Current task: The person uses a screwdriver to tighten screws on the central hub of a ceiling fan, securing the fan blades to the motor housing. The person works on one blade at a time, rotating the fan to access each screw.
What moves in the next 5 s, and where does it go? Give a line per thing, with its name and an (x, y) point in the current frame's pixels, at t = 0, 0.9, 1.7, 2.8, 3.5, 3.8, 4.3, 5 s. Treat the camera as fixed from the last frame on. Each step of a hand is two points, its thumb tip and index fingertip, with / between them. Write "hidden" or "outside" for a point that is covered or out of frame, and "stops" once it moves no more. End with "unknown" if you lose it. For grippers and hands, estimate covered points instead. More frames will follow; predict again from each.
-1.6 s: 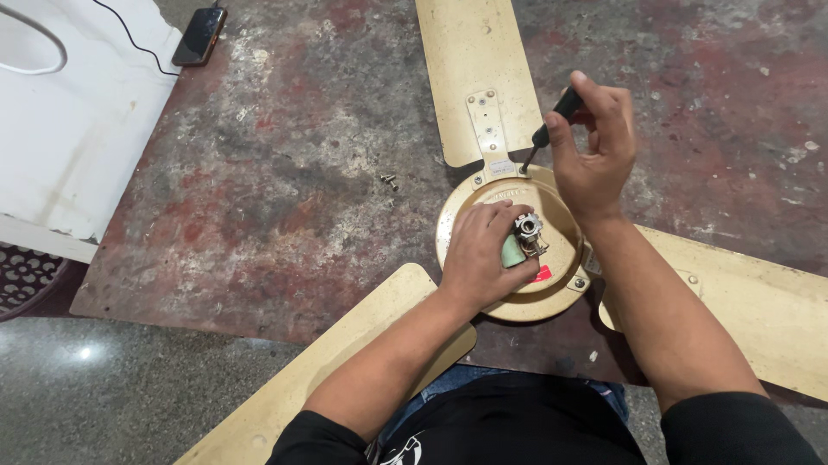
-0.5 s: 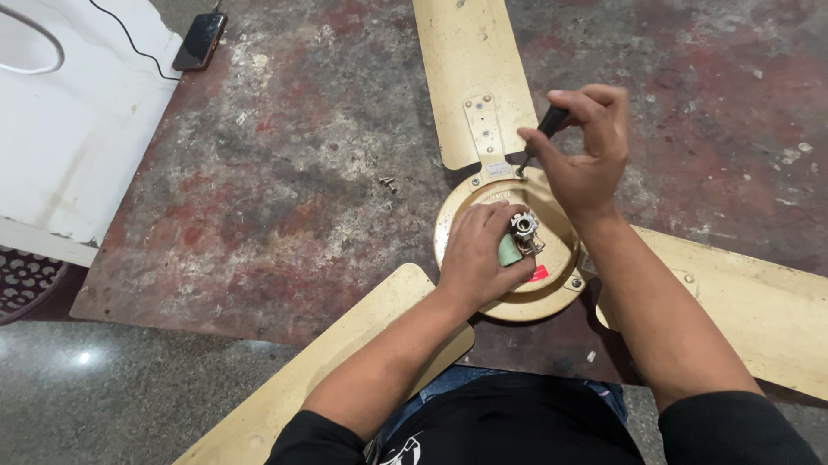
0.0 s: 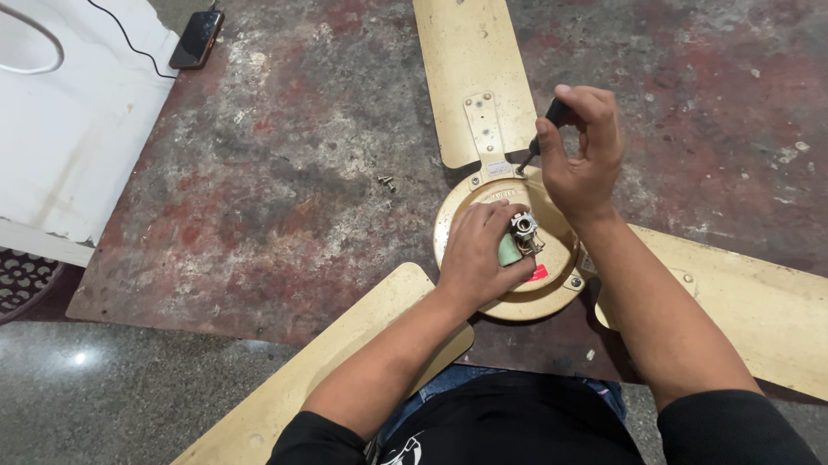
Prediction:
dark green-handled screwdriver: (546, 128) (551, 132) (549, 133) (544, 134) (541, 135) (534, 140) (540, 141) (552, 139)
right hand: (542, 120)/(562, 90) (553, 119)/(571, 92) (549, 120)/(568, 91) (530, 127)/(556, 102) (522, 131)/(550, 105) (528, 130)/(542, 107) (522, 134)/(546, 110) (536, 134)/(569, 117)

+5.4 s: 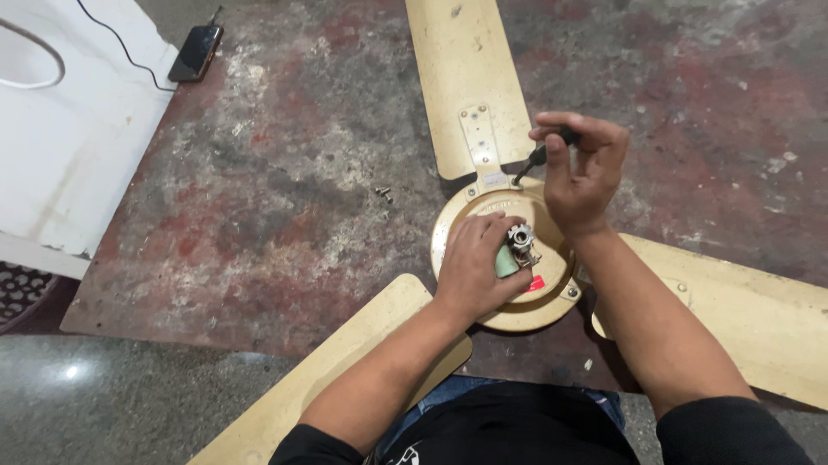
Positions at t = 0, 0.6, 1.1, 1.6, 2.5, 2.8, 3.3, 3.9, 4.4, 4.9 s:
right hand: (550, 138)/(576, 123) (538, 141)/(567, 123) (554, 135)/(564, 115) (527, 145)/(568, 124) (525, 150)/(564, 132) (534, 146)/(556, 123) (518, 155)/(546, 137) (542, 141)/(554, 126) (521, 150)/(553, 140) (536, 149)/(556, 127)

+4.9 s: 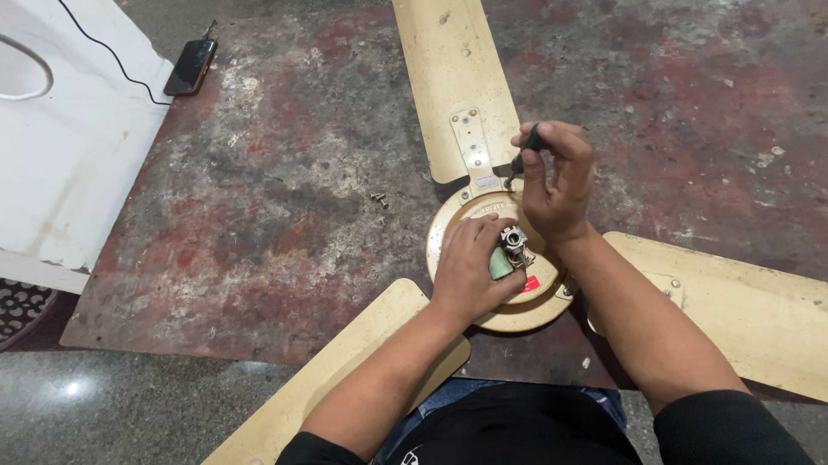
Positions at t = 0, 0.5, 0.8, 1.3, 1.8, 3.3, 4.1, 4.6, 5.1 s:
right hand: (524, 150)/(543, 127) (526, 147)/(564, 125) (531, 147)/(552, 122) (508, 154)/(544, 135) (534, 139)/(552, 110) (527, 139)/(549, 111) (524, 142)/(541, 116) (514, 154)/(547, 134) (535, 139)/(548, 122)

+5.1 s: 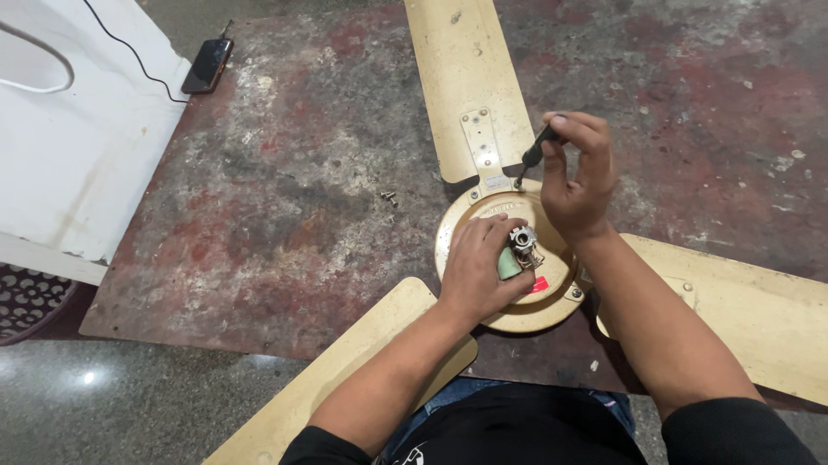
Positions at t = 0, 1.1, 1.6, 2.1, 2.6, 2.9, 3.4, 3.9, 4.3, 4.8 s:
right hand: (546, 139)/(559, 121) (541, 143)/(576, 119) (531, 160)/(560, 132) (556, 137)/(568, 113) (540, 140)/(564, 116) (545, 144)/(559, 117) (538, 141)/(558, 118) (528, 146)/(557, 128) (534, 141)/(558, 119) (535, 148)/(549, 126)

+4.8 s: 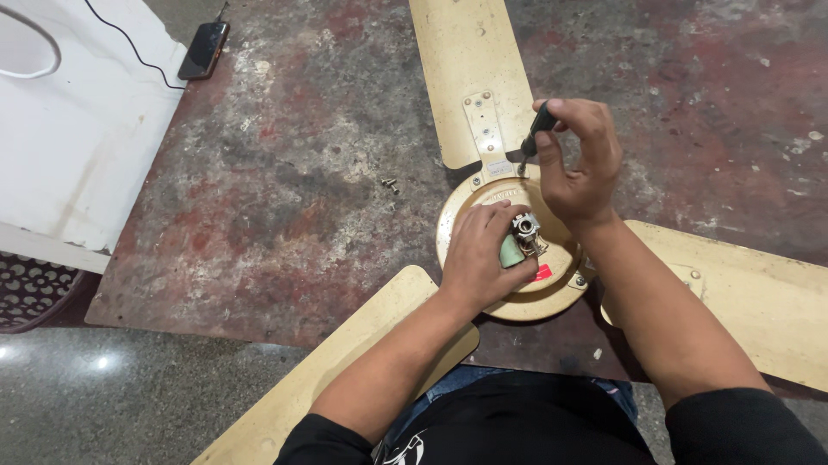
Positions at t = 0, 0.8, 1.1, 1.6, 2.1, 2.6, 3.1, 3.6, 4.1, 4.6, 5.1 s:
dark green-handled screwdriver: (537, 132) (548, 132) (552, 131) (553, 134) (548, 131) (547, 133) (558, 134) (553, 137) (543, 130) (551, 138) (545, 141)
right hand: (540, 132)/(555, 109) (539, 138)/(565, 107) (545, 126)/(572, 99) (536, 139)/(572, 113) (555, 123)/(569, 102) (536, 127)/(564, 109) (549, 128)/(589, 117) (545, 124)/(571, 116) (557, 125)/(552, 105) (538, 133)/(571, 124) (553, 134)/(573, 119)

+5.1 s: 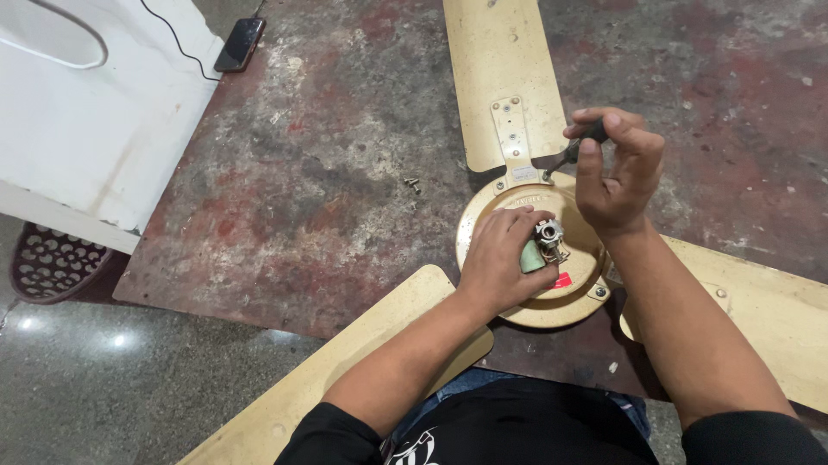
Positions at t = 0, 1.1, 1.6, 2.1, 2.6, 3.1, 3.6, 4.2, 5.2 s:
dark green-handled screwdriver: (577, 146) (576, 142) (581, 147) (587, 143) (571, 146) (558, 145) (559, 144) (572, 143) (562, 153)
right hand: (586, 140)/(609, 125) (578, 131)/(599, 112) (572, 135)/(603, 121) (577, 133)/(615, 100) (578, 144)/(590, 109) (561, 141)/(568, 116) (568, 138)/(579, 108) (579, 138)/(606, 103) (556, 149)/(589, 135)

